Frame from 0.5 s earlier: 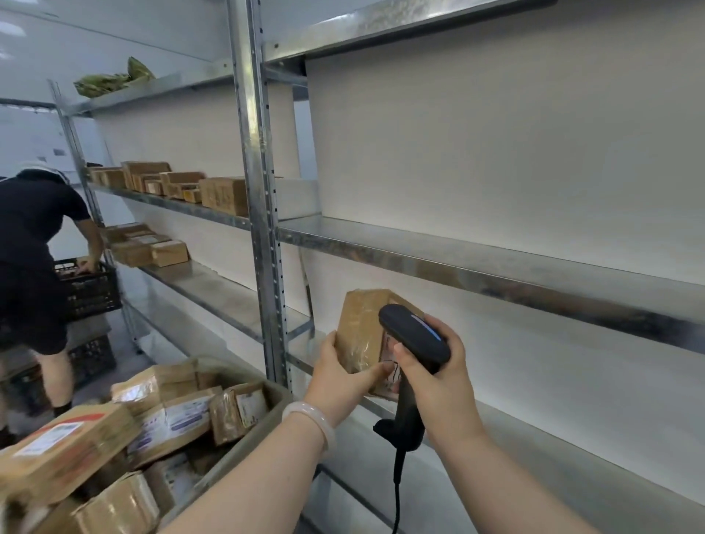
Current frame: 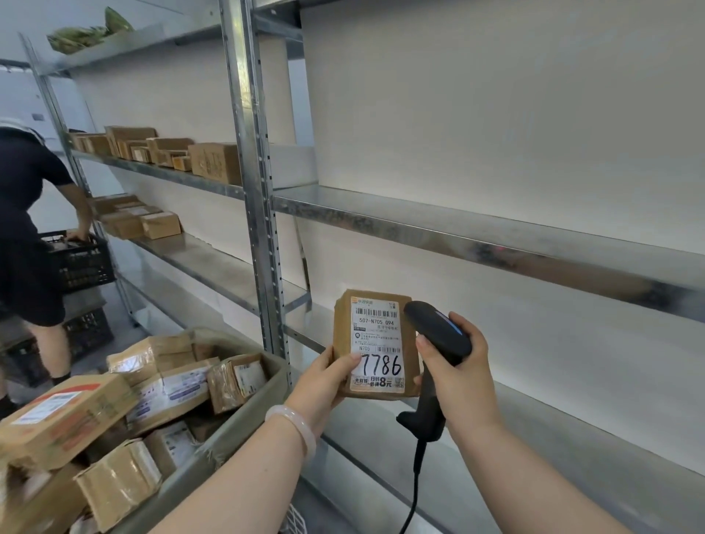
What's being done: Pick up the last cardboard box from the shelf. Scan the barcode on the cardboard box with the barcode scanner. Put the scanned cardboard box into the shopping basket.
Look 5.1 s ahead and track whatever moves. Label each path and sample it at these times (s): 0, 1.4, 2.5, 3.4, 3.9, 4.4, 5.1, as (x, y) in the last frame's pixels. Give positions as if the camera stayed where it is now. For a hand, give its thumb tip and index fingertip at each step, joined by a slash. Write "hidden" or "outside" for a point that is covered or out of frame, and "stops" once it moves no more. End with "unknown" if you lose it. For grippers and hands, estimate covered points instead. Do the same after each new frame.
cardboard box labeled 7786: (376, 344) (275, 361) (71, 398) (71, 388) (65, 396) hidden hidden
black barcode scanner: (436, 352) (333, 367) (133, 388) (148, 381) (296, 393) outside (533, 523)
left hand: (363, 357)/(359, 347) (280, 386)/(247, 356) (70, 412)/(52, 403) (76, 396)/(14, 374) (257, 387)/(238, 340) (465, 525)/(454, 461) (505, 527)/(502, 488)
right hand: (416, 337)/(451, 313) (309, 367)/(326, 331) (110, 398)/(131, 360) (126, 392)/(146, 353) (277, 395)/(300, 362) outside/(528, 508) (522, 510)/(542, 509)

